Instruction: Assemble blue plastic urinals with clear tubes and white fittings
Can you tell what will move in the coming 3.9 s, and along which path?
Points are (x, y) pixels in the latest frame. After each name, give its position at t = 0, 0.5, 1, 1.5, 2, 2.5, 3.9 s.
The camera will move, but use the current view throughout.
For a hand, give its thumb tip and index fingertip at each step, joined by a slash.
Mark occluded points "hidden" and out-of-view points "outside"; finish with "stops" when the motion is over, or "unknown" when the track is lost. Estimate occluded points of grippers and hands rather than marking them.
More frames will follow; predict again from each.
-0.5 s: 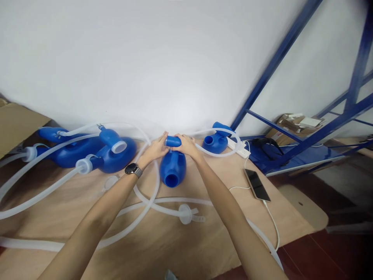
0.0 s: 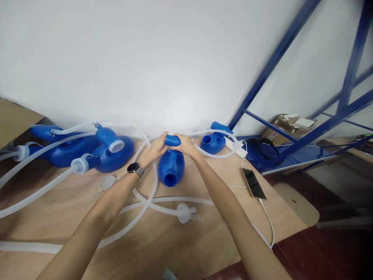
blue plastic urinal: (172, 163) (172, 163) (171, 163) (174, 162) (174, 166) (175, 168) (178, 171)
white cup-shaped fitting: hidden hidden (162, 142) (162, 140) (135, 154) (126, 177) hidden
left hand: (166, 145)/(168, 131) (166, 145)/(168, 131) (166, 146)/(170, 135) (164, 145)/(161, 137) (136, 159)/(141, 147) (132, 176)/(135, 168) (170, 155)/(165, 139)
right hand: (169, 147)/(173, 136) (169, 147)/(172, 136) (168, 147)/(171, 137) (169, 145)/(173, 136) (168, 149)/(171, 138) (168, 152)/(170, 138) (185, 146)/(183, 151)

